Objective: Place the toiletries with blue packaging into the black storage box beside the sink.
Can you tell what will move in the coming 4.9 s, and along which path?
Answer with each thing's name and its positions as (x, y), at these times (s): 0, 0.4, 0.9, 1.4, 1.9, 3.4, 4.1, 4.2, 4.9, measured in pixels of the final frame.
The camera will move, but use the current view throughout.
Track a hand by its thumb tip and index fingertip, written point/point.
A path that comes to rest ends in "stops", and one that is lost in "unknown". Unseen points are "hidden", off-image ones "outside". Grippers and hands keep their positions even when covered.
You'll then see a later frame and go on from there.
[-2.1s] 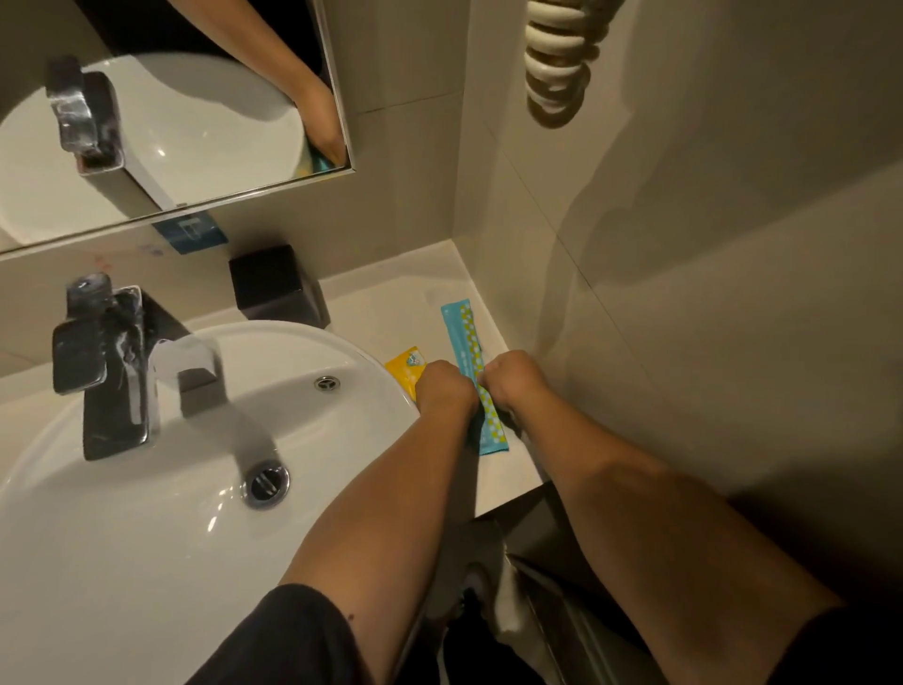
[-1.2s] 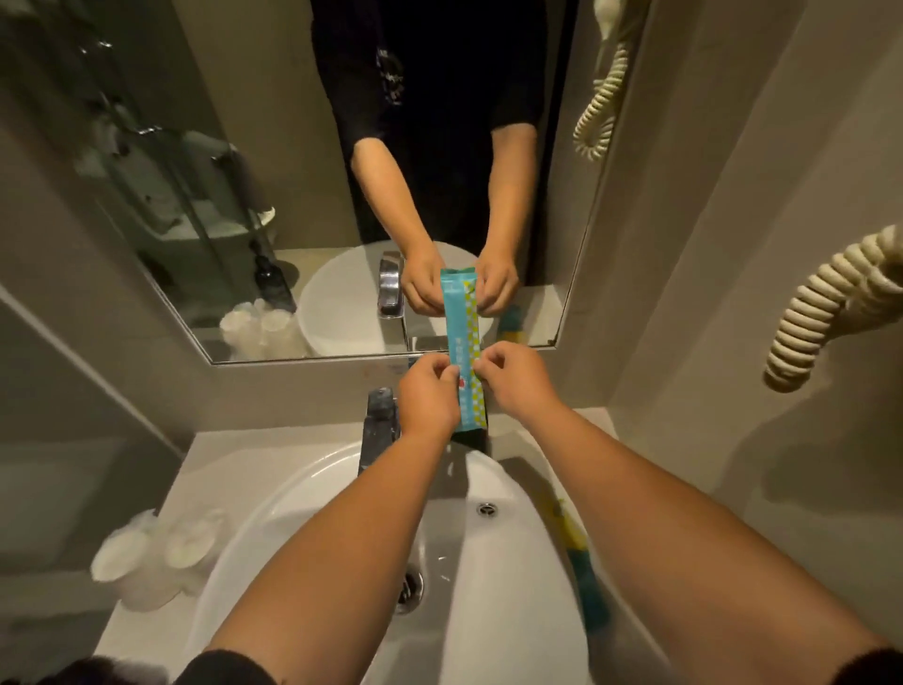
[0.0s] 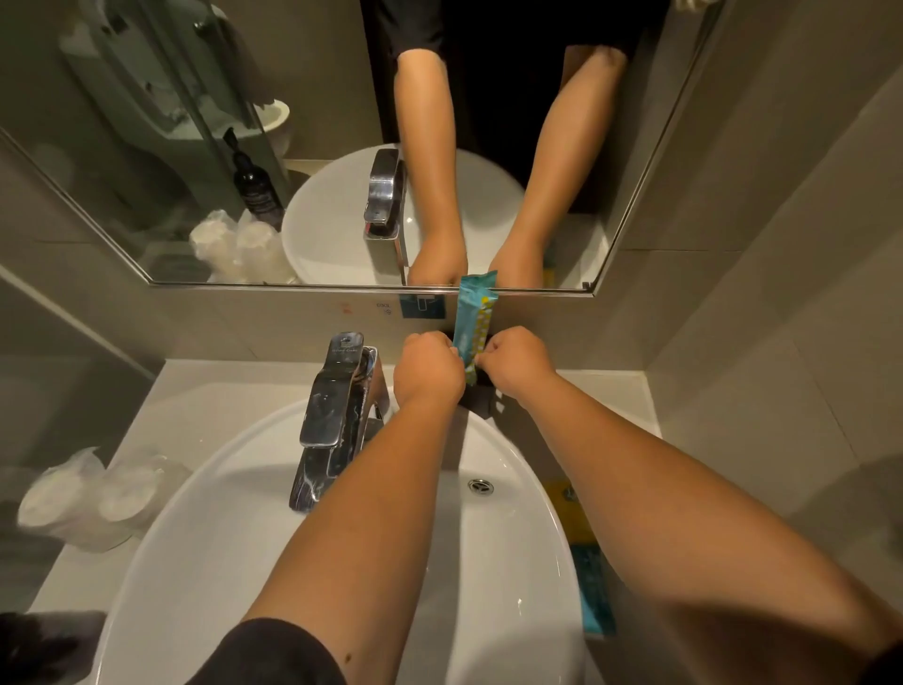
long blue packet with yellow dots: (473, 331) (474, 329) (467, 328) (465, 313) stops
long white packet with black label: hidden hidden hidden hidden hidden (643, 489) (481, 302) (467, 292) (467, 327)
left hand: (447, 346)/(449, 354) (448, 348)/(447, 356) (451, 357)/(445, 360) (454, 361)/(439, 356) (537, 487)/(527, 472) (618, 486)/(632, 488) (460, 322)/(470, 327) (445, 310)/(454, 313) (446, 355)/(453, 361)
right hand: (482, 356)/(490, 367) (485, 362)/(492, 372) (484, 369)/(488, 374) (505, 354)/(511, 340) (613, 513)/(634, 485) (650, 506)/(636, 502) (487, 334)/(486, 346) (474, 320)/(473, 332) (479, 364)/(479, 379)

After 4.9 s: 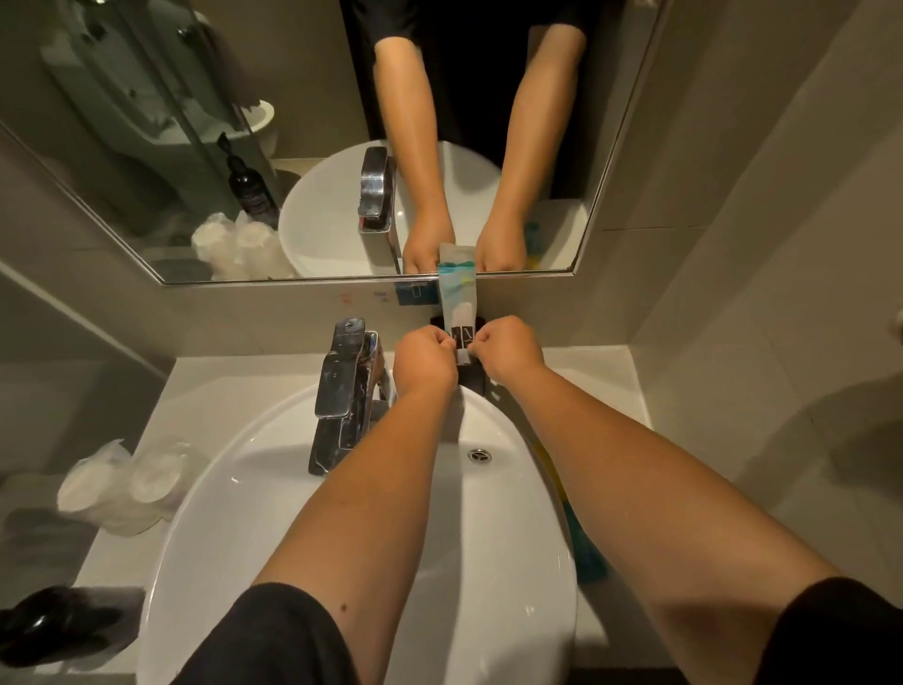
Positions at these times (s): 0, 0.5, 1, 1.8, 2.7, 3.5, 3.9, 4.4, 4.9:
small blue and yellow sachets: (583, 547) (583, 547) (583, 547) (573, 511) (556, 474) (575, 499) (571, 413) (470, 324) (458, 334)
left hand: (441, 337)/(448, 344) (442, 340)/(448, 349) (442, 339)/(441, 345) (487, 438)/(476, 395) (488, 436)/(479, 390) (484, 437)/(472, 398) stops
right hand: (473, 344)/(473, 358) (470, 350)/(470, 361) (498, 338)/(500, 343) (578, 513)/(594, 518) (552, 464)/(562, 458) (565, 476)/(566, 474) (575, 391)/(575, 392) (486, 307)/(481, 301) (480, 325)/(477, 319)

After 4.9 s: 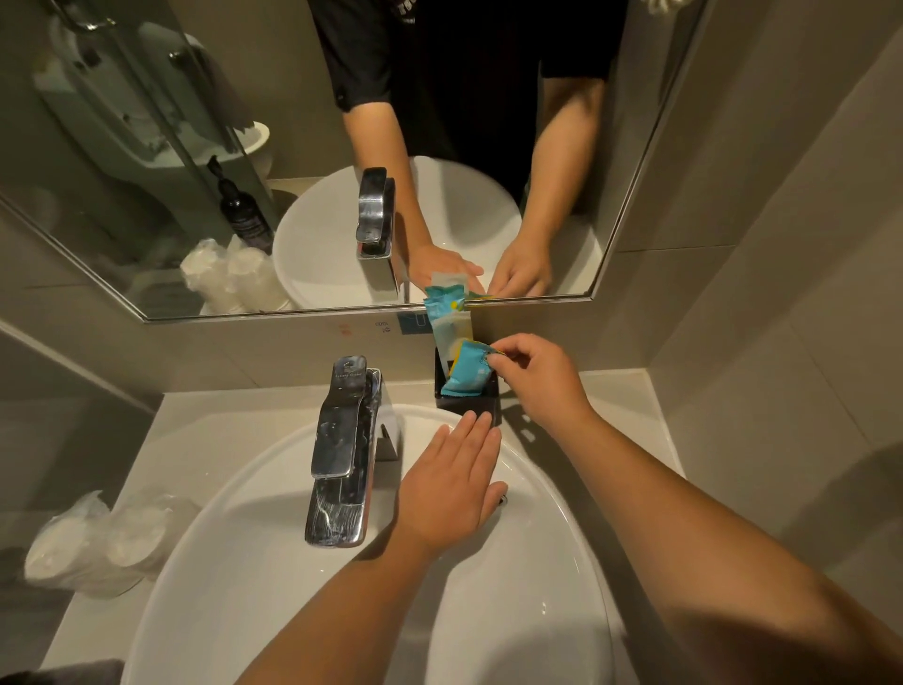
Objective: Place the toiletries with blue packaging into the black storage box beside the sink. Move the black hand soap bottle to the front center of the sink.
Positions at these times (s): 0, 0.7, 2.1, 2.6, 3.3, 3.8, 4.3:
small blue and yellow sachets: (468, 369) (468, 370) (468, 388) (462, 387) stops
left hand: (499, 477)/(486, 433) (498, 477)/(486, 433) (501, 471)/(484, 438) (502, 471)/(485, 440) (497, 495)/(483, 437) (450, 674)/(427, 577) outside
right hand: (490, 356)/(486, 349) (493, 350)/(479, 340) (493, 375)/(480, 368) (505, 388)/(480, 371) (544, 481)/(560, 429) outside/(527, 576) outside

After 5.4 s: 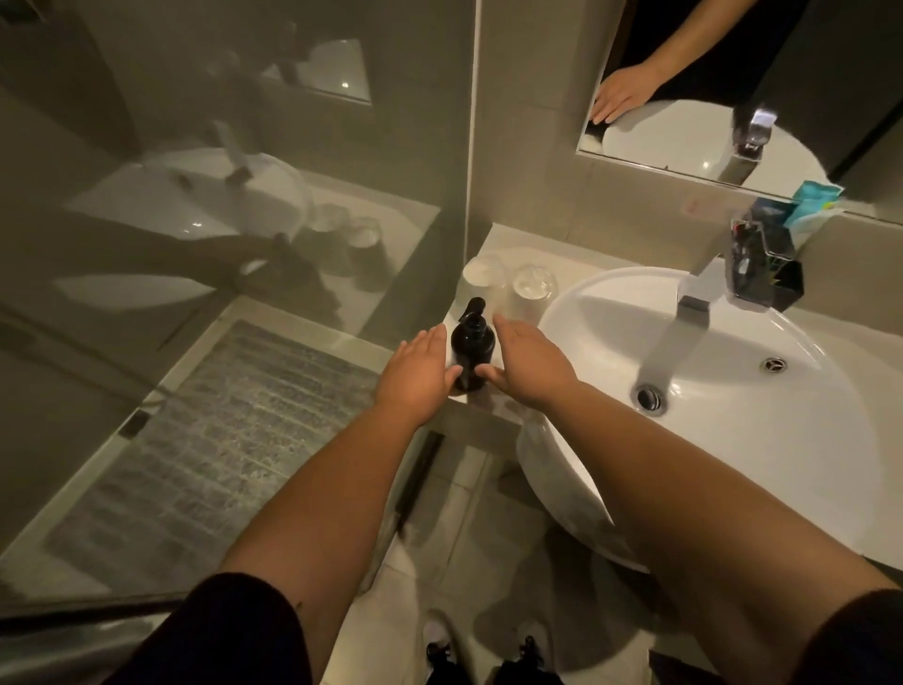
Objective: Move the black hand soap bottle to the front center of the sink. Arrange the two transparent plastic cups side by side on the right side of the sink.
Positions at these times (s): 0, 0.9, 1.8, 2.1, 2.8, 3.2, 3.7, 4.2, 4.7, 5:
black pump soap bottle: (473, 346) (552, 198) (588, 219) stops
wrapped transparent plastic cup: (532, 291) (532, 291) (532, 291) (532, 291) (532, 291) (532, 291) (532, 291) (528, 284) (586, 232) (631, 309)
left hand: (458, 363)/(440, 320) (540, 214)/(542, 159) (578, 221)/(579, 202) (575, 226)/(576, 208) (567, 216)/(560, 190) (549, 239)/(540, 214) (514, 315)/(503, 298) (525, 296)/(512, 287) (579, 239)/(569, 223) (630, 314)/(623, 297)
right hand: (477, 369)/(495, 324) (555, 221)/(567, 167) (587, 229)/(603, 204) (586, 234)/(604, 212) (595, 233)/(625, 207) (581, 249)/(586, 234) (550, 302)/(539, 267) (533, 296)/(530, 276) (588, 240)/(590, 198) (633, 324)/(639, 282)

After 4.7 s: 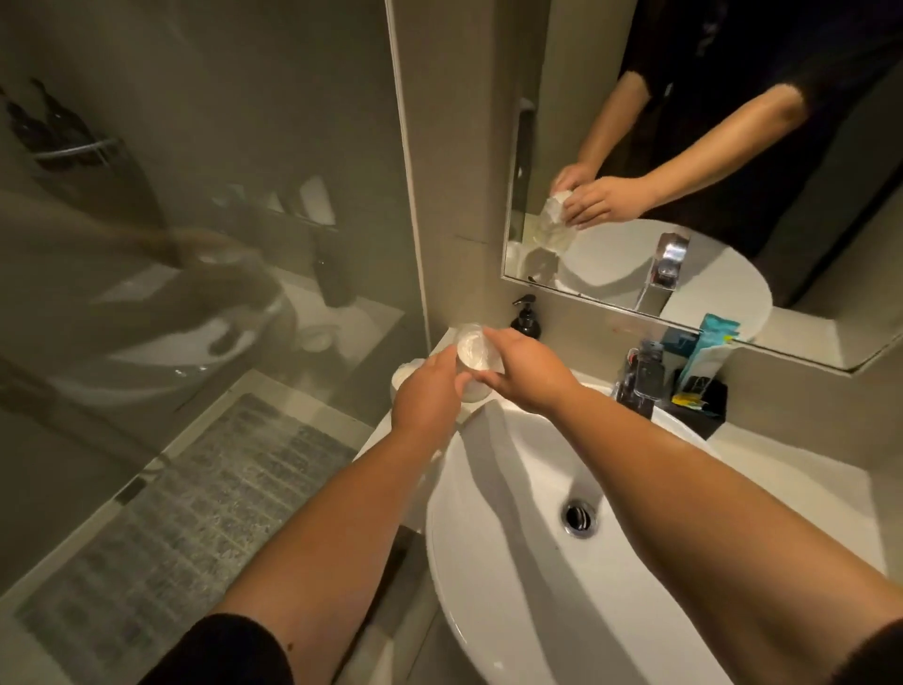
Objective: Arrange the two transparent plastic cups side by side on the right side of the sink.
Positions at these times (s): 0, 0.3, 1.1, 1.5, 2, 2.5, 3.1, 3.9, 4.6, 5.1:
wrapped transparent plastic cup: (477, 360) (506, 437) (822, 507) (784, 435) (764, 436) stops
left hand: (466, 368)/(463, 351) (496, 446)/(499, 426) (825, 512)/(819, 494) (792, 435)/(786, 429) (754, 443)/(754, 436) (762, 459)/(761, 437) (656, 539)/(640, 503) (369, 469)/(349, 457) (401, 398)/(384, 393) (401, 401)/(393, 386)
right hand: (470, 371)/(483, 329) (497, 456)/(513, 413) (828, 519)/(850, 485) (793, 444)/(810, 407) (765, 439)/(776, 413) (805, 451)/(819, 415) (703, 553)/(721, 506) (412, 475)/(429, 435) (430, 396)/(439, 374) (423, 399)/(423, 385)

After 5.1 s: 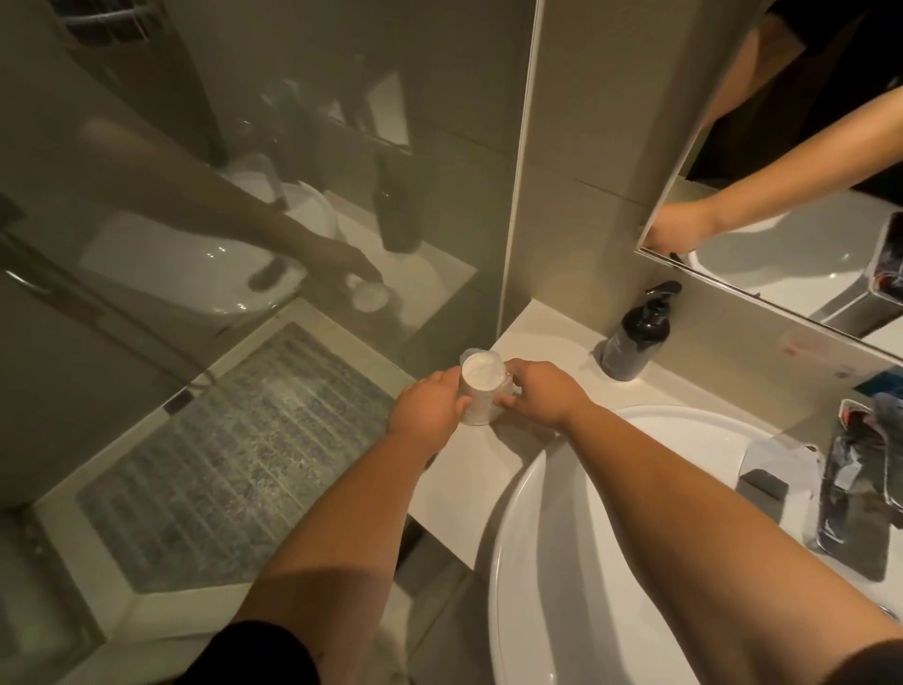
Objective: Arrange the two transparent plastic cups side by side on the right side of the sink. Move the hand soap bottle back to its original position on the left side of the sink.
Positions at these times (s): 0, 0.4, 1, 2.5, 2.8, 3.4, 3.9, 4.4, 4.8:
wrapped transparent plastic cup: (481, 386) (502, 370) (741, 654) outside outside stops
left hand: (467, 395)/(458, 372) (484, 386)/(479, 356) (716, 667)/(724, 607) outside outside outside (751, 665)/(714, 600) (508, 530)/(493, 476) (530, 437)/(512, 403)
right hand: (496, 398)/(497, 376) (517, 391)/(517, 358) outside/(771, 658) outside outside outside outside/(854, 658) (562, 570)/(600, 510) (579, 460)/(604, 432)

